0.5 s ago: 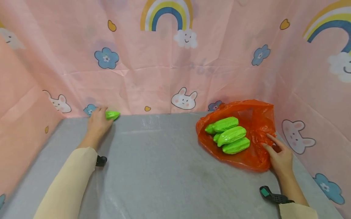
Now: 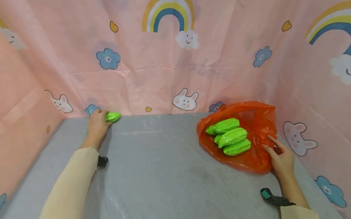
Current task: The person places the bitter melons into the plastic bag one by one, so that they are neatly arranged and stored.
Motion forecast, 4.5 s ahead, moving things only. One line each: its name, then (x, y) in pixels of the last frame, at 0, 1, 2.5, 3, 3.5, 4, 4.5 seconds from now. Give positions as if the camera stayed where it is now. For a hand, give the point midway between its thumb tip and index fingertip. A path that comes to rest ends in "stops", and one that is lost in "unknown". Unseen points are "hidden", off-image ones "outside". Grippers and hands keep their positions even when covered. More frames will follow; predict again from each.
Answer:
green bitter melon: (110, 117) (140, 121) (181, 133) (183, 134) (181, 133) stops
left hand: (116, 117) (147, 122) (186, 132) (189, 131) (188, 126) stops

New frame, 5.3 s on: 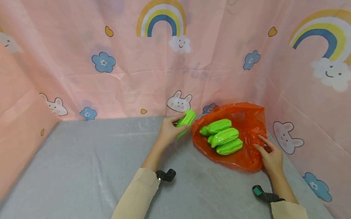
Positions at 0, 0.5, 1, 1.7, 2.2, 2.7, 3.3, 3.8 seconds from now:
green bitter melon: (185, 122) (196, 118) (210, 116) (221, 119) (224, 122) (225, 124) stops
left hand: (192, 120) (204, 116) (216, 114) (228, 117) (231, 119) stops

